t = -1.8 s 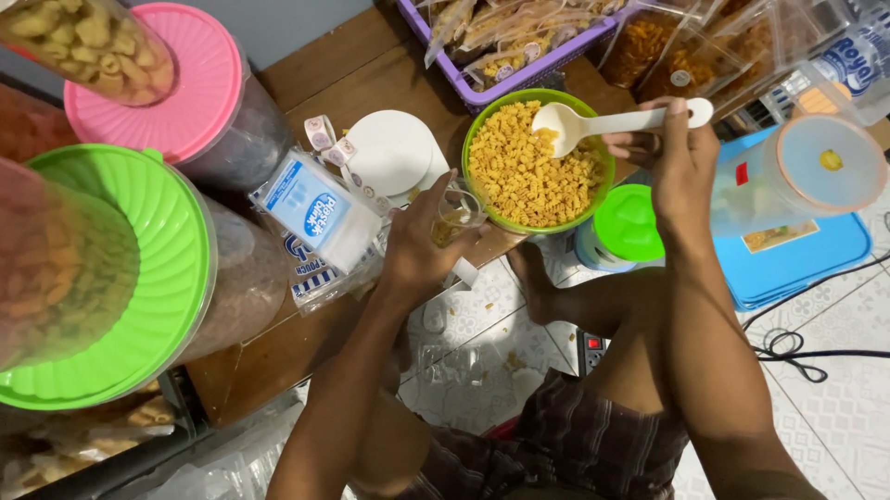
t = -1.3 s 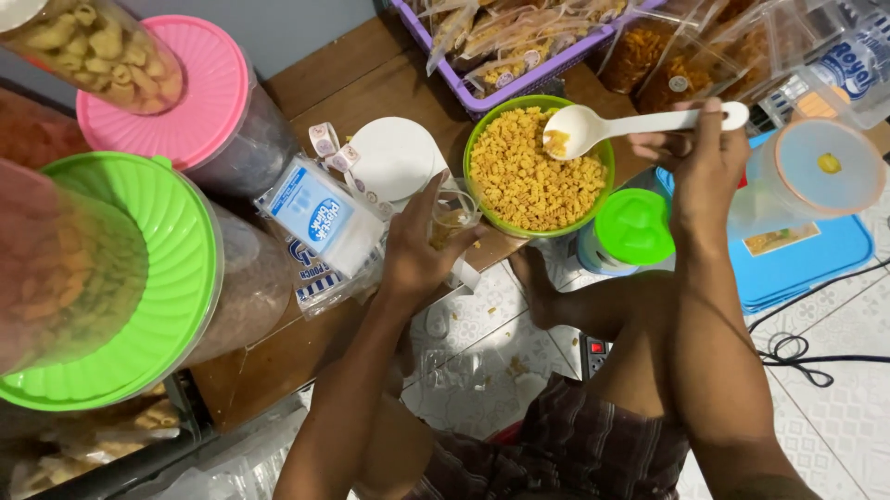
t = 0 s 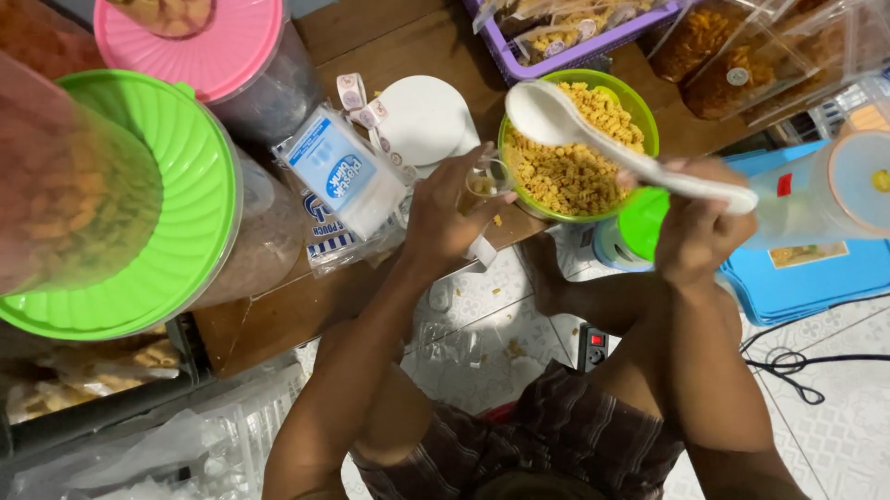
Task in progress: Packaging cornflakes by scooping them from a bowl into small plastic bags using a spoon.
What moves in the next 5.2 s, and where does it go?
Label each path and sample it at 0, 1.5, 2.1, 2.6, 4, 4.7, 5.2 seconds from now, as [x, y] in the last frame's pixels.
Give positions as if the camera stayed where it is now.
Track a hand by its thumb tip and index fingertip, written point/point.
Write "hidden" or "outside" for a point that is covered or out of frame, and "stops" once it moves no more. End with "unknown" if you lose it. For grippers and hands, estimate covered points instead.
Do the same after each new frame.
white plastic spoon: [619, 153] [666, 117] [640, 117] [646, 115] [641, 125] [564, 188] [659, 131]
left hand: [510, 196]/[489, 145] [518, 219]/[490, 150] [519, 219]/[489, 150] [519, 218]/[491, 151] [517, 207]/[478, 139] [515, 202]/[466, 137] [514, 202]/[488, 144]
right hand: [715, 200]/[685, 170] [726, 116]/[687, 115] [663, 136]/[639, 126] [680, 126]/[648, 118] [763, 123]/[698, 119] [626, 257]/[597, 210] [698, 163]/[691, 134]

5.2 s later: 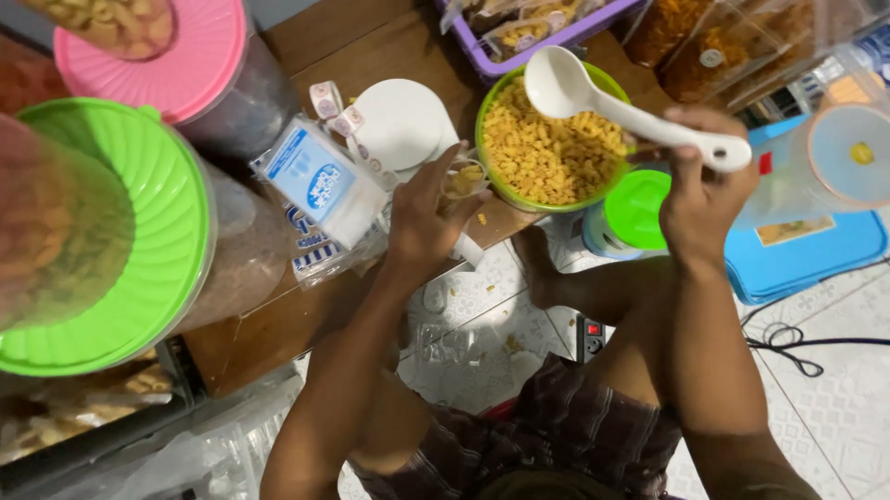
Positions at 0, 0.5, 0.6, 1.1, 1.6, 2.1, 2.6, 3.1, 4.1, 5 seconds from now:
white plastic spoon: [629, 118] [609, 114] [611, 114] [626, 115] [632, 110] [666, 96] [583, 143] [564, 167] [622, 116] [625, 118]
right hand: [668, 149]/[662, 119] [623, 135]/[612, 123] [635, 127]/[618, 123] [660, 110]/[637, 108] [677, 98]/[648, 101] [739, 81]/[702, 86] [667, 141]/[633, 140] [635, 198]/[604, 184] [645, 119]/[626, 115] [672, 104]/[645, 110]

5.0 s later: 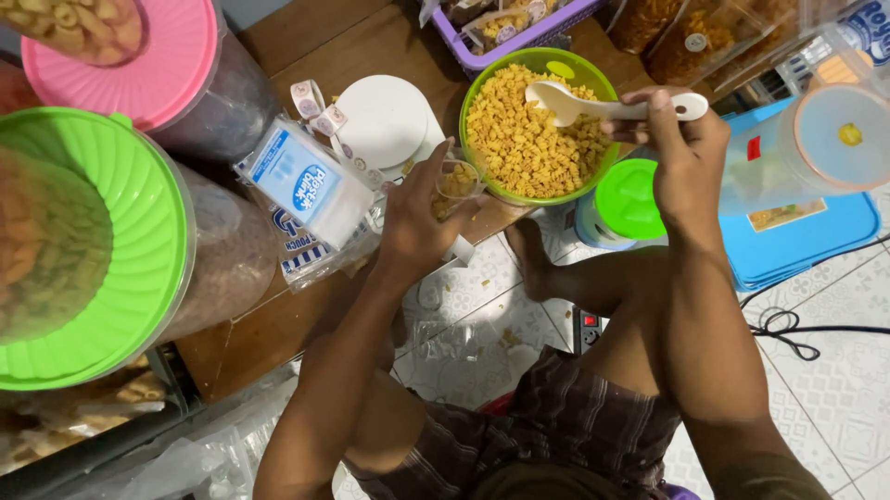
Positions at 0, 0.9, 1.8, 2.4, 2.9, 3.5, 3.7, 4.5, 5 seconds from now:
white plastic spoon: [609, 110] [614, 101] [588, 113] [533, 178] [572, 157] [677, 88] [608, 97] [596, 116] [592, 121]
left hand: [482, 204]/[447, 140] [483, 205]/[448, 143] [477, 191]/[429, 133] [479, 190]/[428, 132] [478, 195]/[433, 135] [475, 197]/[434, 138] [478, 198]/[439, 139] stops
right hand: [655, 94]/[629, 101] [672, 82]/[641, 89] [687, 108]/[650, 109] [608, 253]/[568, 212] [592, 152]/[593, 152] [704, 85]/[704, 82] [622, 107]/[611, 104] [621, 110]/[597, 111] [630, 107]/[593, 109]

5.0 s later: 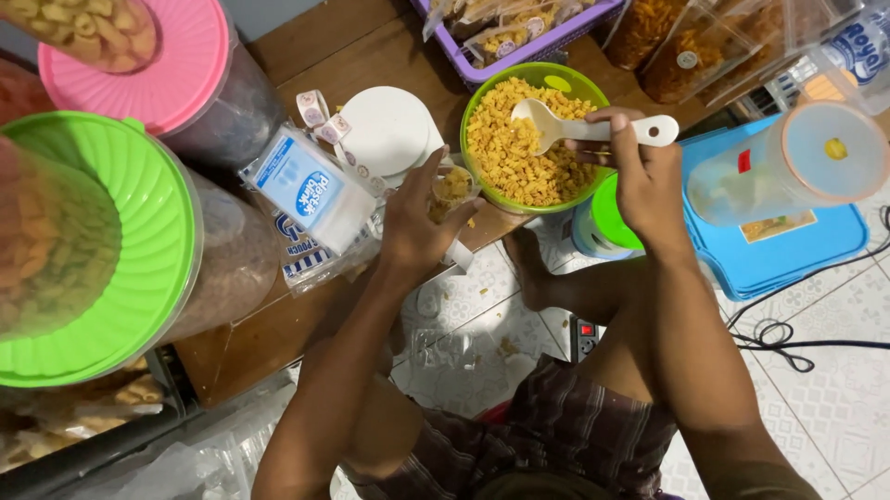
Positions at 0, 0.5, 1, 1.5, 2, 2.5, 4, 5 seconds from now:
white plastic spoon: [587, 131] [628, 102] [540, 157] [544, 173] [669, 96] [635, 144] [588, 117] [581, 123]
small clear plastic bag of cornflakes: [452, 192] [450, 188] [448, 186] [451, 184] [429, 185] [412, 205] [404, 179] [402, 184]
left hand: [483, 208]/[441, 148] [479, 204]/[440, 146] [480, 199]/[433, 144] [480, 201]/[434, 146] [455, 192]/[408, 138] [364, 169]/[382, 130] [459, 199]/[393, 130] [452, 192]/[396, 135]
right hand: [624, 117]/[588, 120] [708, 94]/[663, 92] [598, 167]/[579, 144] [582, 202]/[565, 179] [705, 97]/[690, 87] [669, 125]/[645, 130] [604, 119]/[601, 122] [583, 129]/[585, 128]

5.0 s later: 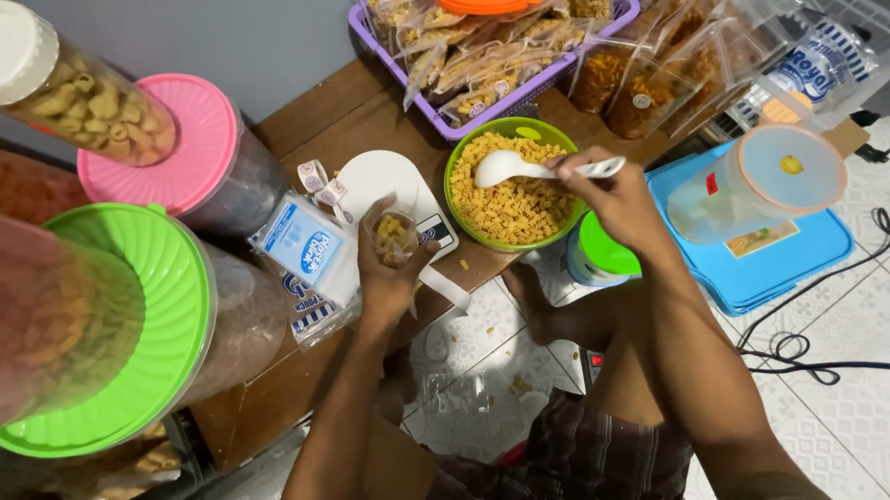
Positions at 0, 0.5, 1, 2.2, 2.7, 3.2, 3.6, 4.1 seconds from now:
white plastic spoon: [545, 171] [605, 133] [570, 134] [560, 144] [551, 143] stops
small clear plastic bag of cornflakes: [394, 237] [393, 238] [397, 256] [408, 250] [430, 254] [426, 248] [414, 239] [434, 193]
left hand: [438, 240]/[385, 194] [430, 236]/[385, 197] [392, 235]/[375, 204] [366, 232]/[386, 187] [396, 230]/[418, 194] [388, 220]/[409, 212] [384, 220]/[405, 202] [411, 237]/[400, 202]
right hand: [550, 175]/[551, 173] [638, 120]/[636, 121] [602, 112]/[628, 112] [621, 107]/[626, 103] [448, 225]/[443, 203] [449, 217]/[449, 209] [434, 218]/[433, 212] [461, 158]/[461, 148]

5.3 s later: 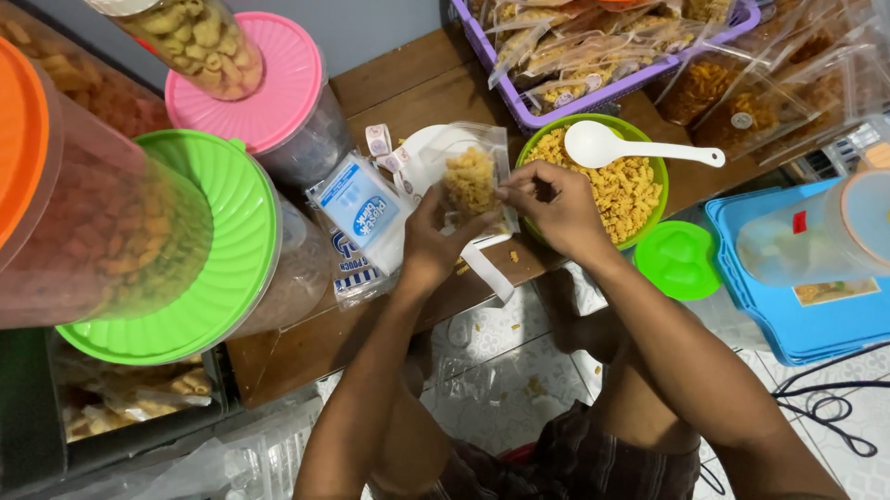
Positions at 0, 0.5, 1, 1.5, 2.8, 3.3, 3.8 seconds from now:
small clear plastic bag of cornflakes: [473, 178] [483, 190] [479, 194] [475, 206] [474, 204] [470, 213] [485, 223]
left hand: [500, 219]/[465, 177] [500, 229]/[472, 186] [498, 229]/[458, 168] [446, 196]/[458, 167] [452, 196]/[447, 195] [437, 192]/[439, 193] [452, 195]/[450, 191]
right hand: [499, 192]/[502, 181] [488, 211]/[493, 178] [487, 214]/[496, 194] [510, 186]/[507, 176] [505, 192]/[501, 181] [501, 194]/[499, 192] [510, 191]/[512, 189]

